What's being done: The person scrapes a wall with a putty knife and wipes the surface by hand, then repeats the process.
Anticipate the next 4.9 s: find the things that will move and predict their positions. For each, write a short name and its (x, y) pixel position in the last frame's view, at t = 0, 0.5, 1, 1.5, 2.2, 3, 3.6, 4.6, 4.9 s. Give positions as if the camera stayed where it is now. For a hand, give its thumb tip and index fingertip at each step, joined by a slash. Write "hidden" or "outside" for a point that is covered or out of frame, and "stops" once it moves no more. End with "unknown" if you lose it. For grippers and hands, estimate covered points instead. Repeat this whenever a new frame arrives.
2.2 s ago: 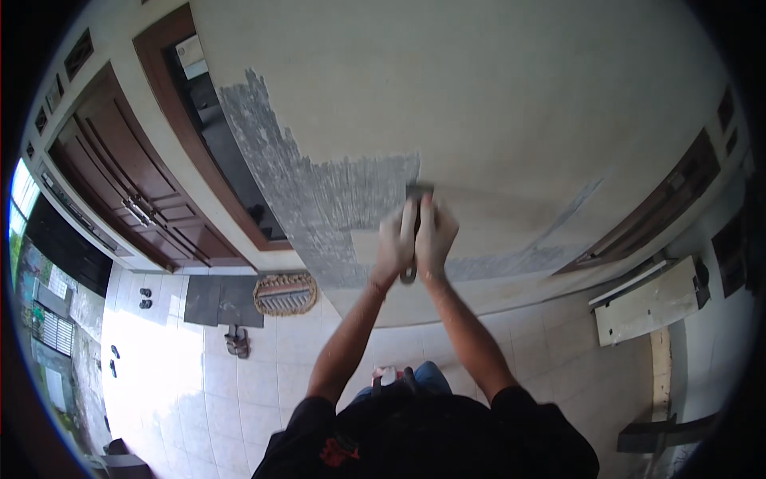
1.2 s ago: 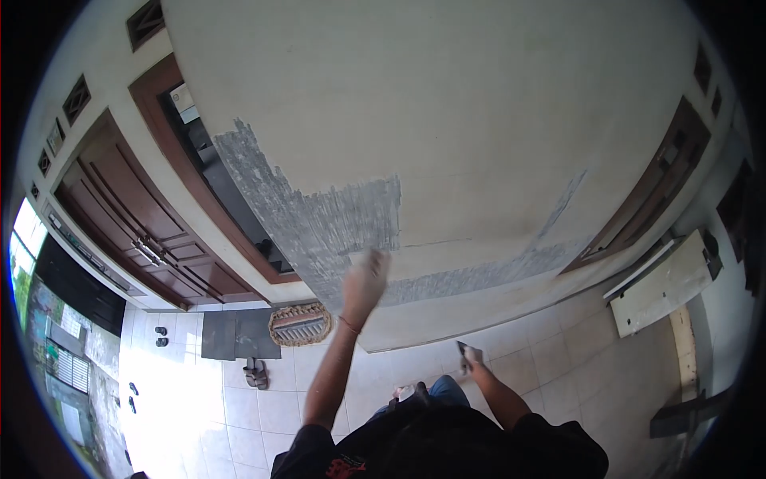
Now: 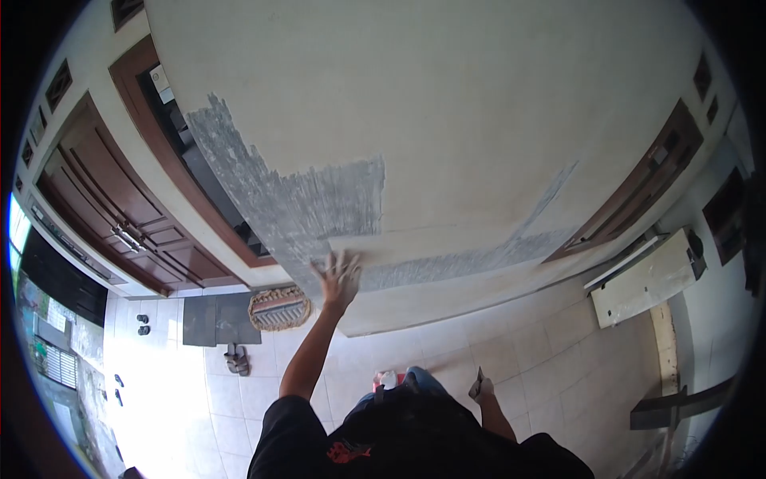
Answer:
metal putty knife: (479, 382) (488, 398) (493, 374) (492, 404) (484, 370) (421, 271) (429, 258) (429, 247) (428, 250)
left hand: (359, 271)/(354, 253) (294, 200)/(252, 193) (291, 206)/(236, 214) (306, 225)/(270, 220) (313, 261)/(286, 253) (415, 272)/(414, 264) (425, 265)/(417, 243) (422, 255)/(419, 237) (424, 258)/(418, 241)
right hand: (481, 374)/(477, 375) (492, 386)/(485, 384) (493, 364)/(492, 371) (494, 398)/(485, 399) (485, 360)/(477, 361) (424, 256)/(424, 261) (436, 238)/(432, 241) (437, 224)/(437, 232) (436, 226)/(434, 233)

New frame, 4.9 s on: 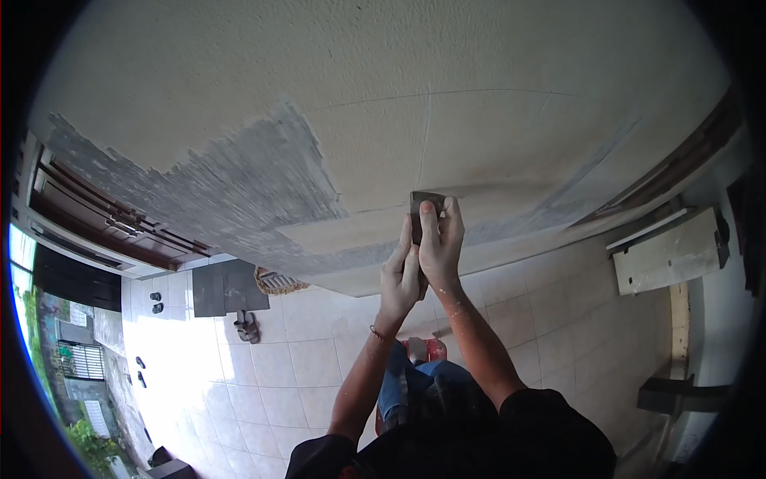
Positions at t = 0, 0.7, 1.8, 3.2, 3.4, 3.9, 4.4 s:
metal putty knife: (419, 238) (422, 233) (429, 214) (434, 176) (428, 226) (427, 230) (428, 224)
left hand: (413, 249)/(406, 221) (418, 246)/(409, 214) (421, 232)/(412, 194) (427, 204)/(413, 153) (425, 235)/(413, 199) stops
right hand: (428, 205)/(428, 213) (430, 202)/(428, 208) (437, 175)/(433, 185) (441, 126)/(439, 142) (435, 182)/(431, 191) (432, 190)/(427, 189) (437, 175)/(434, 188)

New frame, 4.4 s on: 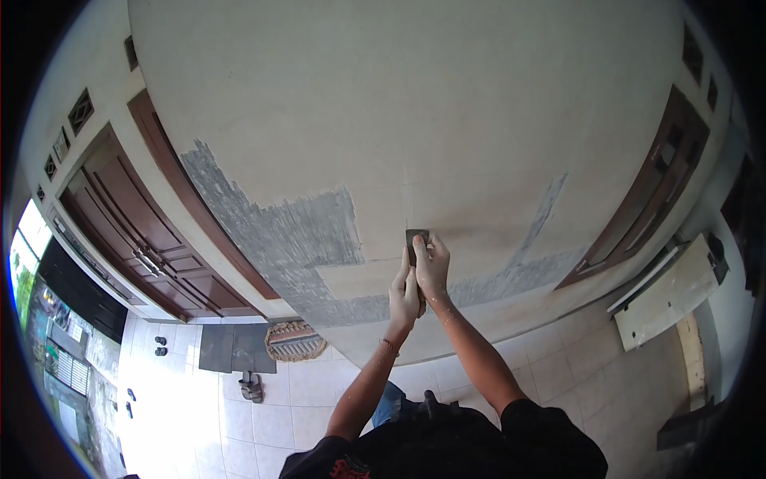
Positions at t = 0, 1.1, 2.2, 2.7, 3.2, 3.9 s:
metal putty knife: (414, 262) (413, 206) (493, 433) (516, 448) (486, 394) (436, 358)
left hand: (411, 269)/(404, 248) (412, 219)/(405, 197) (402, 267)/(394, 250) (272, 236)/(236, 227) (346, 411)/(344, 418) (352, 415)/(353, 419)
right hand: (418, 231)/(417, 240) (417, 176)/(418, 189) (499, 426)/(498, 428) (523, 435)/(521, 442) (486, 384)/(487, 390) (437, 353)/(434, 351)

